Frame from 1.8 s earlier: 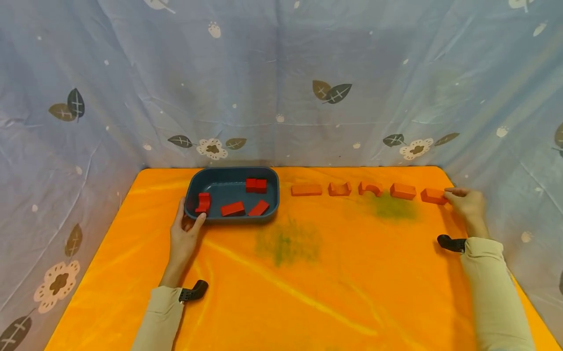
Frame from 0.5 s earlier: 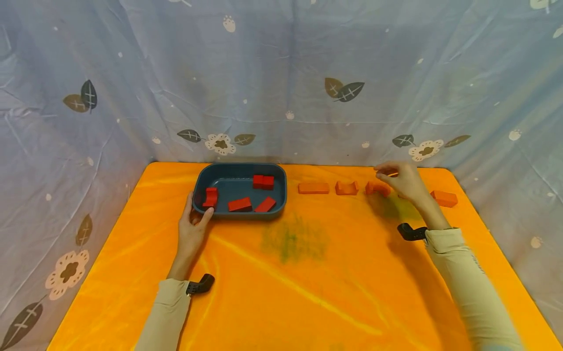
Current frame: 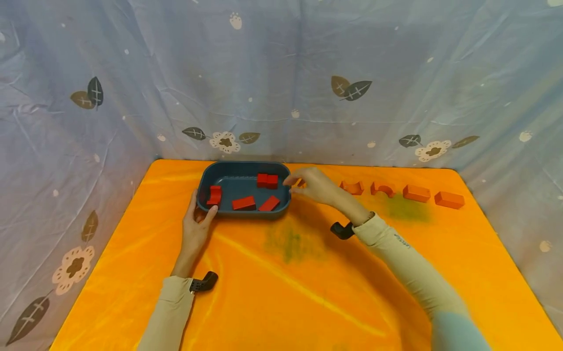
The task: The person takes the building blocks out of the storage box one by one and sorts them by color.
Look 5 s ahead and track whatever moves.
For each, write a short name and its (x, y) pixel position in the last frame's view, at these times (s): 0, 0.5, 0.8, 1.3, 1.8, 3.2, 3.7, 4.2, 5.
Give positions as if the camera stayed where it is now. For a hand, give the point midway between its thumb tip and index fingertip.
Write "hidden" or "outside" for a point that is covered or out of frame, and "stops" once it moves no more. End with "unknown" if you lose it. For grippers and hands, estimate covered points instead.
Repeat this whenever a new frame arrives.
flat red rectangular block: (269, 204) (266, 206) (270, 195) (296, 187) (315, 208) stops
thick red rectangular block: (244, 203) (244, 203) (244, 203) (244, 203) (244, 203) (244, 203) (243, 203) (257, 198) (307, 192)
right hand: (289, 189) (271, 204) (268, 195) (301, 189) (322, 214) (259, 198) (247, 203) (258, 192) (318, 186)

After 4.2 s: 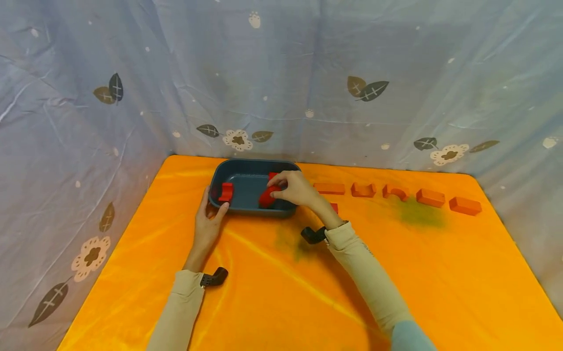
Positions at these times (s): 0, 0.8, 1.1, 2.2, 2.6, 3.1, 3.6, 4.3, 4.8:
thick red rectangular block: (269, 196) (320, 192) (346, 198) (360, 208) stops
red arch block: (226, 192) (226, 192) (226, 192) (226, 192) (226, 192) (226, 192) (226, 192) (230, 194) (240, 192)
right hand: (270, 190) (330, 186) (356, 191) (371, 203) (361, 196) (300, 192) (241, 190) (234, 193) (242, 191)

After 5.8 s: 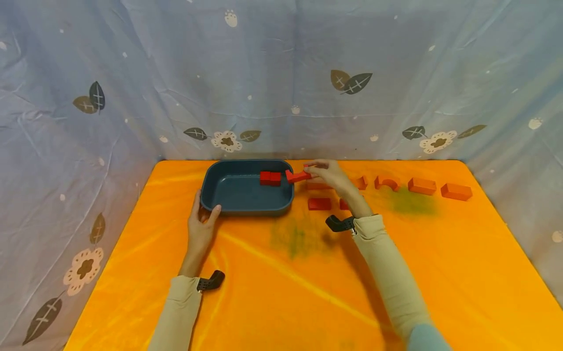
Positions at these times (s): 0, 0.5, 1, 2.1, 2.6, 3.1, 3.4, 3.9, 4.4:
red arch block: (298, 176) (354, 183) (387, 204) stops
red cube block: (276, 178) (276, 178) (276, 178) (276, 178) (276, 178) (276, 178) (273, 178) (271, 179) (288, 180)
right hand: (306, 167) (366, 174) (401, 196) (395, 195) (344, 183) (281, 179) (273, 179) (269, 181) (288, 177)

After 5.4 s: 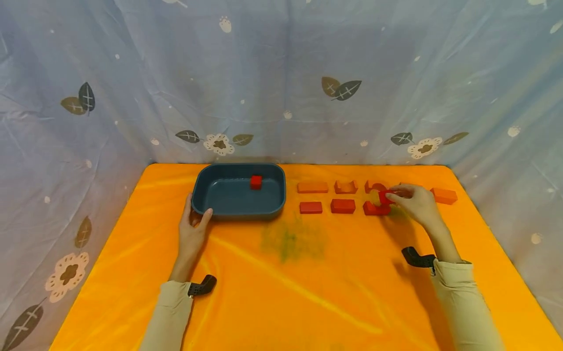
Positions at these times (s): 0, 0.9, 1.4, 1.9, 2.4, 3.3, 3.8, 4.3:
red cube block: (386, 197) (404, 208) stops
red cube block: (256, 181) (256, 181) (256, 181) (256, 181) (256, 181) (255, 182) (256, 185) (270, 184)
right hand: (390, 192) (408, 203) (410, 202) (389, 190) (305, 183) (252, 183) (253, 186) (270, 180)

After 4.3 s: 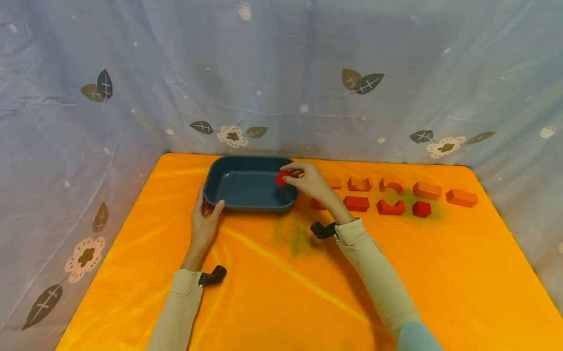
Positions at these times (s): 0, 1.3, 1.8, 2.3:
red cube block: (283, 178) (429, 197) (452, 213) hidden
right hand: (283, 175) (438, 193) (460, 210) unknown

